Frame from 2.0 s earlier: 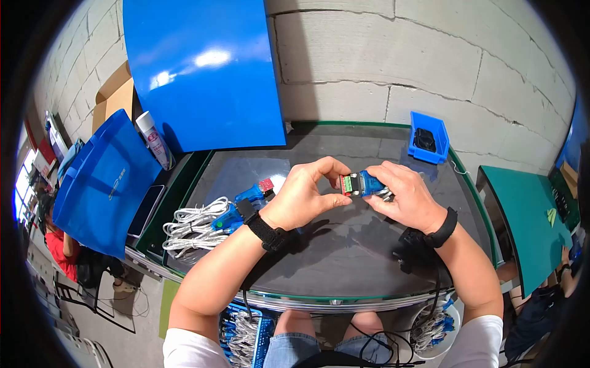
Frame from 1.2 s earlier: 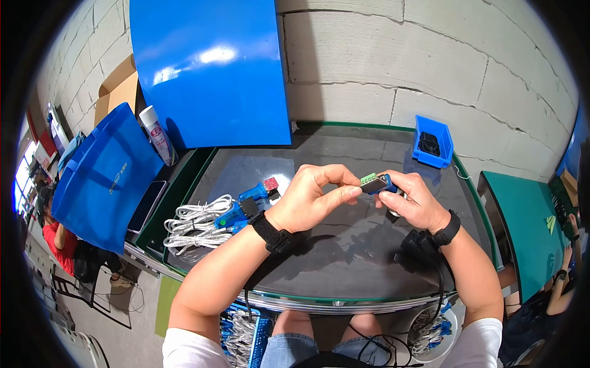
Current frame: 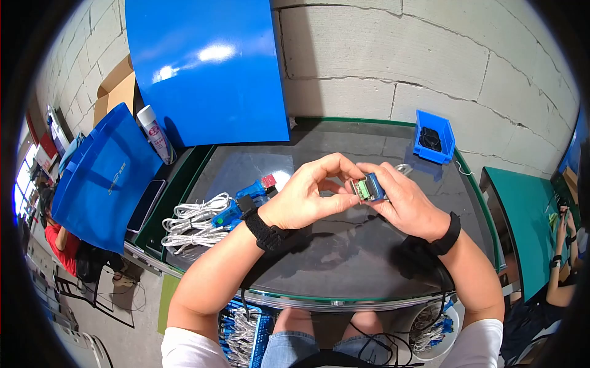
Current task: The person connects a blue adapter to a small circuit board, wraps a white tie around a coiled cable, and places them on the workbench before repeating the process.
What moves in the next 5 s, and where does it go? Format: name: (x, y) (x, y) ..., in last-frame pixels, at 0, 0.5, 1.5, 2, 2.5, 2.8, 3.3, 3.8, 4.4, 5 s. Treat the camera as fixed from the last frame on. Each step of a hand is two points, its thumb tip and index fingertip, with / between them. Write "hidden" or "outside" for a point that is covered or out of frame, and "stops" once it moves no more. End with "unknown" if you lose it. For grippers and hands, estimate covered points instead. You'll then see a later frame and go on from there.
coiled cable with blue adapter: (376, 186) (372, 185) (372, 182) (386, 171) (380, 183) (378, 184) (377, 183) (374, 186) (366, 179) (368, 177)
small red circuit board with green terminal: (362, 190) (348, 181) (346, 175) (337, 158) (351, 176) (352, 178) (350, 178) (352, 184) (339, 170) (316, 153)
left hand: (361, 210)/(360, 182) (356, 199)/(354, 173) (354, 189)/(353, 166) (340, 168)/(338, 148) (355, 192)/(357, 163) (357, 194)/(359, 166) (358, 196)/(357, 169) (358, 199)/(355, 178) (358, 192)/(350, 164) (336, 148)/(330, 150)
right hand: (367, 202)/(361, 166) (371, 200)/(367, 164) (372, 193)/(373, 172) (379, 186)/(379, 167) (375, 195)/(370, 169) (376, 195)/(370, 169) (377, 195)/(371, 167) (374, 199)/(369, 173) (362, 215)/(363, 166) (382, 182)/(374, 149)

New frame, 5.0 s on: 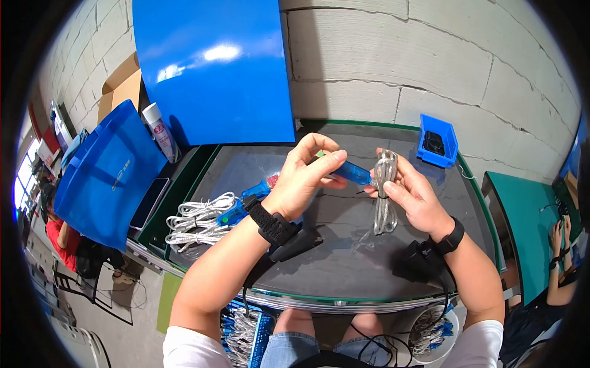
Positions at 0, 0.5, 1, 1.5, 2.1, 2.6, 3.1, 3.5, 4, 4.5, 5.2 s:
coiled cable with blue adapter: (373, 179) (370, 179) (369, 177) (369, 179) (364, 179) (363, 180) (365, 176) (360, 181) (347, 175) (351, 175) (346, 158)
small red circuit board with green terminal: (324, 155) (324, 160) (326, 147) (326, 146) (321, 151) (322, 161) (321, 147) (313, 144) (346, 120) (355, 119) (321, 106)
left hand: (343, 150)/(337, 152) (358, 182)/(358, 152) (365, 172)/(347, 147) (344, 187)/(349, 144) (357, 184)/(354, 150) (362, 187)/(363, 166) (364, 177)/(352, 143) (358, 180)/(337, 149) (359, 187)/(354, 160) (365, 191)/(361, 161) (360, 173)/(352, 147)
right hand: (387, 184)/(380, 152) (381, 186)/(375, 154) (368, 201)/(379, 164) (373, 191)/(374, 160) (371, 192)/(365, 161) (368, 190)/(375, 169) (381, 176)/(379, 166) (381, 177)/(379, 169) (386, 173)/(378, 173) (390, 168)/(390, 181) (367, 200)/(360, 199)

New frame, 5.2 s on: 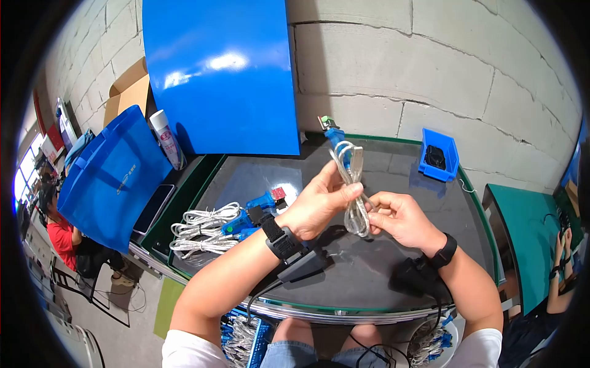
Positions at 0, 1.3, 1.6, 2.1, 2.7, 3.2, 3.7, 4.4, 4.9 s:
coiled cable with blue adapter: (349, 173) (342, 183) (344, 186) (348, 185) (345, 179) (342, 179) (343, 182) (342, 185) (361, 194)
small red circuit board with green terminal: (326, 122) (324, 139) (329, 141) (321, 140) (307, 149) (302, 147) (299, 149) (300, 150) (320, 176)
left hand: (362, 188)/(356, 162) (351, 206)/(356, 181) (351, 212)/(359, 187) (359, 209)/(360, 184) (360, 193)/(358, 183) (363, 195)/(355, 183) (357, 206)/(354, 191) (358, 210)/(355, 194) (353, 221)/(365, 205)
right hand: (369, 214)/(362, 212) (378, 207)/(375, 198) (372, 218)/(368, 212) (378, 216)/(374, 205) (379, 206)/(375, 200) (370, 216)/(369, 208) (378, 206)/(371, 204) (375, 211)/(370, 201) (372, 220)/(363, 215)

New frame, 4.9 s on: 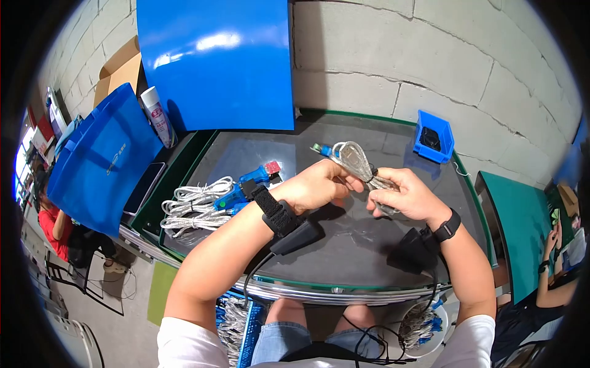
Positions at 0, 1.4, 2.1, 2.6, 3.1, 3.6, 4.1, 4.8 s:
coiled cable with blue adapter: (360, 167) (429, 326) hidden hidden hidden hidden hidden hidden
coiled cable with blue adapter: (228, 183) (228, 183) (228, 183) (228, 183) (260, 175) (244, 160) (295, 87) (384, 137)
small red circuit board with green terminal: (272, 167) (272, 167) (272, 167) (272, 167) (284, 163) (276, 148) (336, 50) (352, 92)
coiled cable with blue adapter, green sticker and black board: (219, 204) (219, 204) (219, 204) (219, 204) (219, 204) (219, 204) (268, 185) (216, 199)
coiled cable with blue adapter and black board: (208, 222) (208, 222) (208, 222) (253, 215) (258, 218) (258, 218) (220, 220) (226, 211)
left hand: (350, 194)/(363, 179) (345, 177)/(345, 177) (284, 162)/(286, 150) (241, 215)/(247, 202) (259, 184)/(256, 165) (227, 177)/(227, 168) (291, 116)/(282, 110) (392, 173)/(395, 154)
right hand: (371, 194)/(361, 189) (440, 327)/(435, 330) (493, 282)/(496, 272) (465, 301)/(464, 297) (422, 266)/(417, 259) (342, 221)/(337, 208) (230, 225)/(230, 203) (391, 143)/(384, 140)

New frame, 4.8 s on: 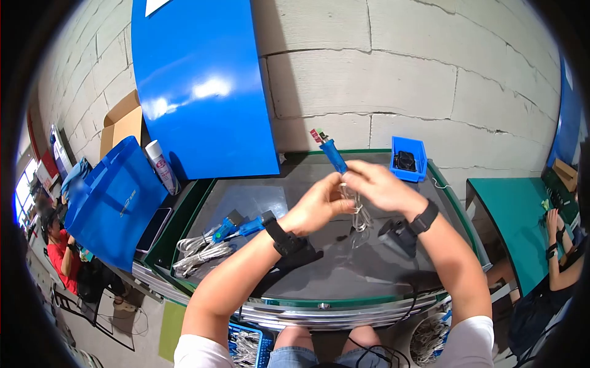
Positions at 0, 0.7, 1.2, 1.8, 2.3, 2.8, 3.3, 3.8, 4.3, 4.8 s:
coiled cable with blue adapter: (343, 171) (346, 198) (345, 209) (351, 207) (355, 207) (358, 213) (357, 215) (355, 212) (355, 213) (352, 208)
small red circuit board with green terminal: (319, 136) (315, 195) (315, 202) (319, 200) (330, 205) (334, 211) (333, 212) (329, 208) (330, 210) (324, 201)
left hand: (354, 200)/(356, 184) (326, 206)/(325, 183) (324, 216)/(318, 197) (329, 216)/(322, 192) (326, 219)/(328, 193) (330, 229)/(328, 204) (330, 230)/(327, 205) (322, 215)/(330, 198) (322, 215)/(333, 199) (327, 210)/(324, 195)
right hand: (347, 176)/(344, 174) (353, 203)/(353, 189) (349, 215)/(345, 199) (349, 212)/(345, 195) (353, 210)/(347, 196) (350, 221)/(346, 205) (349, 221)/(345, 207) (347, 219)/(348, 203) (347, 218)/(349, 204) (346, 215)/(346, 198)

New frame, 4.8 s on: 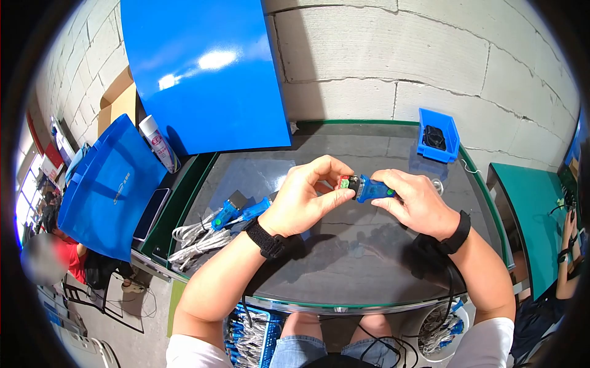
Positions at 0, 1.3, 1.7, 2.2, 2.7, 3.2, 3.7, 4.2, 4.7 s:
coiled cable with blue adapter: (376, 190) (382, 187) (379, 190) (379, 193) (377, 192) (375, 194) (370, 190) (360, 172) (356, 183)
small red circuit board with green terminal: (348, 184) (344, 178) (349, 185) (350, 187) (348, 189) (348, 189) (334, 179) (313, 154) (292, 165)
left hand: (354, 197)/(350, 177) (341, 182)/(345, 164) (345, 190)/(351, 171) (349, 195)/(354, 175) (352, 201)/(352, 181) (353, 201)/(351, 182) (355, 199)/(354, 168) (333, 162)/(325, 140) (357, 197)/(354, 177)
right hand: (377, 203)/(377, 182) (378, 202)/(380, 179) (377, 206)/(378, 182) (377, 207)/(378, 185) (377, 205)/(375, 183) (374, 209)/(373, 185) (369, 213)/(370, 181) (380, 199)/(377, 179) (369, 201)/(368, 181)

